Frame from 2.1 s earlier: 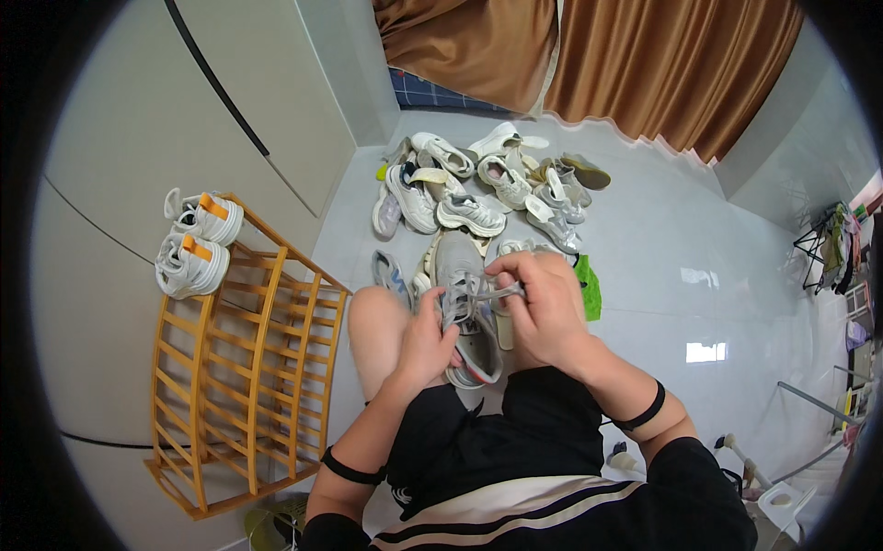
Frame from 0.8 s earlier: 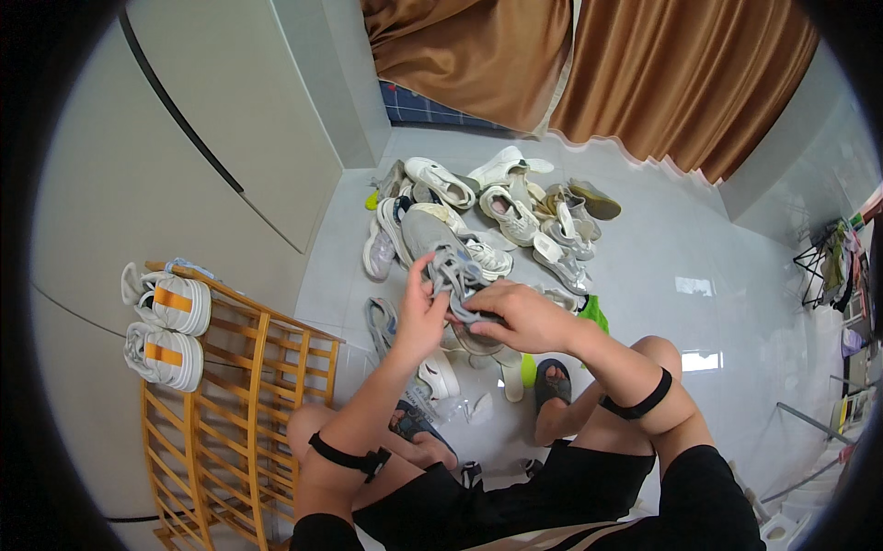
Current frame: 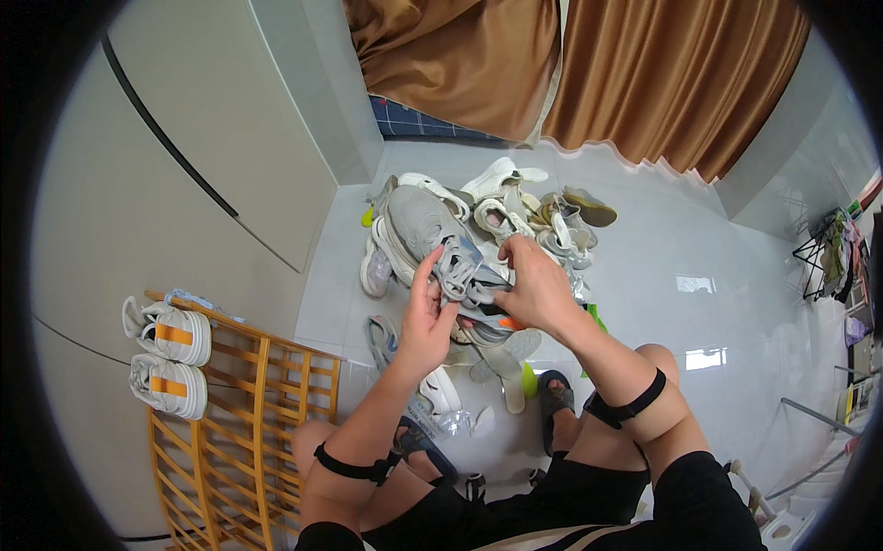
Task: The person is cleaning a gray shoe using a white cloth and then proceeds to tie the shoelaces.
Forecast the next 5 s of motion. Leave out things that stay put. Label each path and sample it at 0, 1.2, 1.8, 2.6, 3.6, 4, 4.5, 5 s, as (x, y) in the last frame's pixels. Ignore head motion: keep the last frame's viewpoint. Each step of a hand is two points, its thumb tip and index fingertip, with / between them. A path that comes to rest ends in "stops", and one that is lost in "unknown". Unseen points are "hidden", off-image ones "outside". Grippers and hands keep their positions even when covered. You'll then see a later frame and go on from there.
gray sneaker with blue logo and orange heel tab: (448, 259) (413, 261) (409, 262) (368, 275) (436, 288) (483, 329) (480, 324) (476, 317)
white cleaning cloth: (483, 422) (483, 422) (483, 422) (483, 422) (503, 255) (525, 219) (507, 238) (500, 230)
left hand: (458, 298)/(436, 247) (391, 259)/(427, 246) (400, 268)/(418, 253) (356, 268)/(375, 258) (416, 269)/(419, 263) (477, 293)/(470, 274) (480, 300)/(464, 269) (478, 304)/(458, 269)
right hand: (493, 286)/(510, 266) (501, 247)/(493, 242) (474, 291)/(503, 279) (466, 366)/(469, 365) (514, 259)/(517, 247) (506, 260)/(500, 236) (506, 261)/(504, 250) (505, 238)/(506, 228)

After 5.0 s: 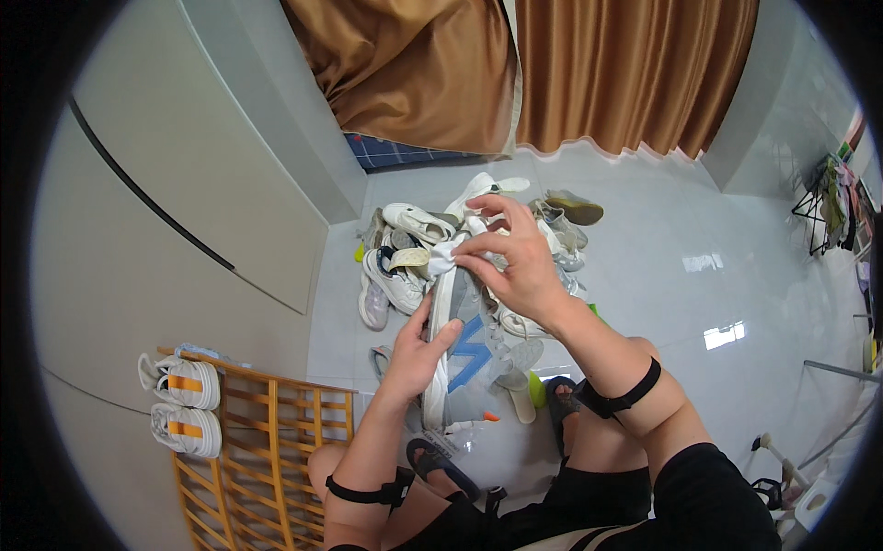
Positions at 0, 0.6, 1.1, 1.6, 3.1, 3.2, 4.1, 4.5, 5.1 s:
gray sneaker with blue logo and orange heel tab: (459, 337) (462, 336) (458, 333) (448, 343) (458, 313) (458, 310) (443, 289) stops
white cleaning cloth: (444, 258) (447, 245) (445, 250) (413, 294) (426, 268) (432, 259) (411, 322) (411, 307) (413, 326)
left hand: (458, 325)/(438, 293) (461, 321)/(439, 284) (453, 323)/(440, 291) (443, 326)/(428, 297) (452, 333)/(428, 286) (456, 335)/(427, 284) (449, 346)/(431, 292) (449, 349)/(428, 289) (445, 356)/(422, 291)
right hand: (466, 260)/(463, 251) (477, 251)/(459, 232) (475, 267)/(455, 254) (443, 314)/(421, 307) (460, 292)/(441, 287) (465, 280)/(446, 275) (455, 327)/(428, 322) (457, 315)/(429, 309) (456, 323)/(424, 319)

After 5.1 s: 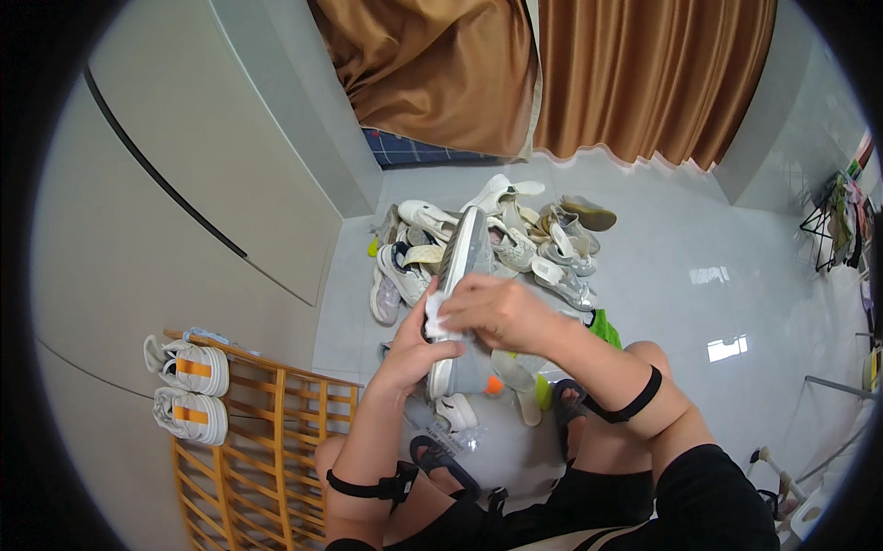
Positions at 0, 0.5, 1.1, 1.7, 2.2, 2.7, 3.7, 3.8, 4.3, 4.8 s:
gray sneaker with blue logo and orange heel tab: (465, 282) (460, 318) (448, 280) (387, 267) (392, 275) (384, 277) (381, 277) (387, 277) (381, 269) (376, 274)
white cleaning cloth: (437, 318) (433, 295) (471, 250) (463, 252) (439, 271) (465, 241) (473, 238) (454, 263) (473, 244) (424, 306)
left hand: (461, 351)/(439, 287) (455, 360)/(443, 293) (448, 326)/(411, 266) (378, 273)/(398, 255) (410, 286)/(412, 271) (402, 283)/(409, 265) (397, 285)/(404, 269) (401, 289)/(408, 272) (374, 288)/(393, 267) (349, 282)/(391, 255)
right hand: (474, 319)/(445, 314) (475, 303)/(447, 299) (500, 265)/(480, 253) (489, 269)/(475, 254) (462, 293)/(447, 278) (479, 269)/(465, 251) (481, 263)/(469, 247) (463, 285)/(448, 274) (489, 263)/(475, 249) (442, 329)/(422, 320)

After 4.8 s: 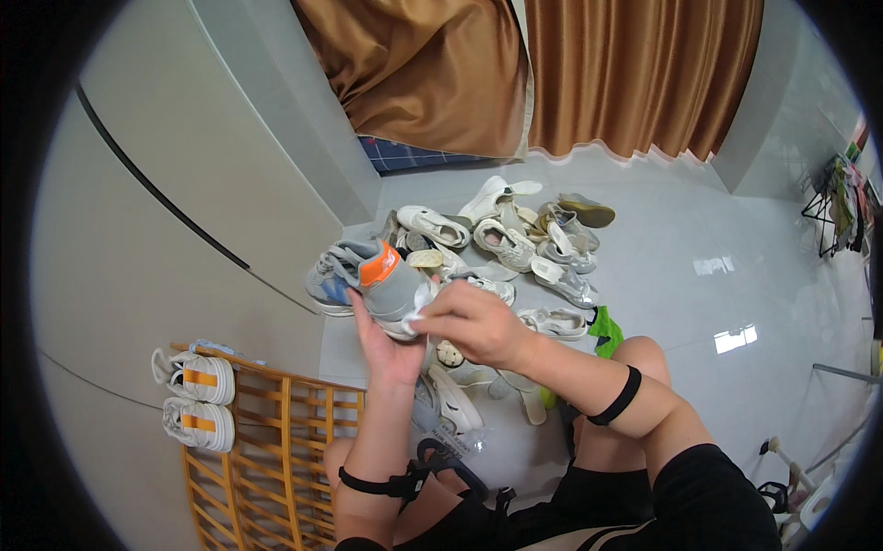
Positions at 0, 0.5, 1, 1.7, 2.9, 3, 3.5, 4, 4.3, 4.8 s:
gray sneaker with blue logo and orange heel tab: (373, 282) (382, 294) (368, 290) (376, 287) (409, 268) (408, 272) (408, 282) (399, 284) (381, 286) (387, 292)
white cleaning cloth: (417, 311) (430, 297) (429, 293) (428, 295) (421, 332) (428, 305) (432, 285) (433, 307) (428, 339) (433, 318)
left hand: (347, 290)/(386, 263) (354, 292)/(387, 268) (349, 294)/(385, 264) (347, 292)/(381, 265) (397, 343)/(410, 299) (402, 339)/(412, 295) (397, 321)/(419, 304) (385, 309)/(407, 284) (375, 302)/(393, 286) (381, 302)/(397, 294)
right hand: (436, 333)/(415, 325) (442, 302)/(429, 292) (444, 312)/(427, 301) (445, 309)/(428, 300) (439, 335)/(426, 327) (444, 312)/(437, 302) (450, 301)/(436, 284) (454, 320)/(437, 313) (458, 342)/(436, 339) (462, 323)/(440, 319)

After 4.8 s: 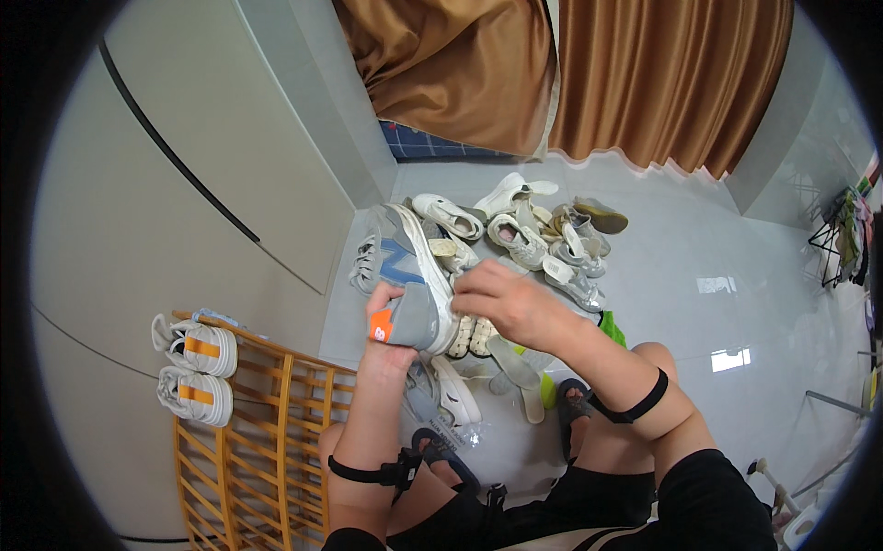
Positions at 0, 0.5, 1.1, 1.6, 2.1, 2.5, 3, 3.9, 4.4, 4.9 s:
gray sneaker with blue logo and orange heel tab: (404, 275) (388, 279) (397, 272) (452, 283) (452, 300) (471, 303) (467, 316) (463, 303) (463, 307) (473, 306)
white cleaning cloth: (453, 304) (438, 320) (436, 318) (482, 244) (471, 275) (493, 239) (459, 298) (480, 262) (488, 260) (499, 254)
left hand: (397, 285)/(414, 278) (381, 283)/(398, 270) (391, 286)/(408, 273) (438, 321)/(455, 313) (473, 358)/(466, 321) (465, 350)/(459, 306) (503, 338)/(476, 287) (493, 336)/(454, 275) (484, 345)/(448, 282) (487, 349)/(453, 281)
right hand: (480, 312)/(459, 306) (465, 329)/(445, 321) (459, 326)/(440, 315) (501, 254)/(487, 240) (492, 288)/(479, 275) (503, 251)/(505, 237) (480, 304)/(463, 294) (500, 271)/(491, 259) (508, 274)/(498, 261) (513, 264)/(502, 252)

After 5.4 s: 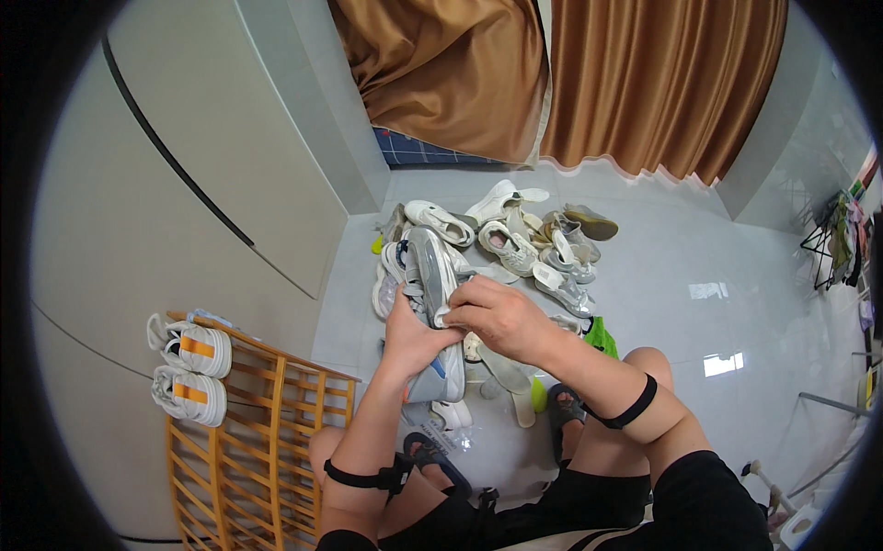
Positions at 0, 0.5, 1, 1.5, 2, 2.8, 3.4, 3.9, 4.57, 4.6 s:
gray sneaker with blue logo and orange heel tab: (433, 300) (437, 302) (443, 298) (447, 291) (463, 298) (446, 279) (439, 278) (450, 283) (465, 299) (467, 299)
white cleaning cloth: (443, 317) (453, 307) (456, 294) (459, 288) (495, 250) (496, 284) (468, 260) (466, 265) (473, 254) (474, 252)
left hand: (469, 326)/(431, 283) (470, 317)/(436, 281) (479, 328)/(430, 277) (479, 325)/(421, 271) (466, 335)/(449, 270) (470, 323)/(419, 264) (466, 320)/(412, 267) (468, 328)/(422, 270) (496, 323)/(438, 269) (495, 321)/(441, 269)
right hand: (467, 321)/(453, 313) (472, 318)/(462, 307) (476, 300)/(465, 290) (476, 297)/(465, 288) (503, 254)/(500, 245) (499, 252)/(497, 241) (477, 283)/(478, 260) (487, 285)/(475, 275) (486, 264)/(482, 254) (488, 260)/(484, 253)

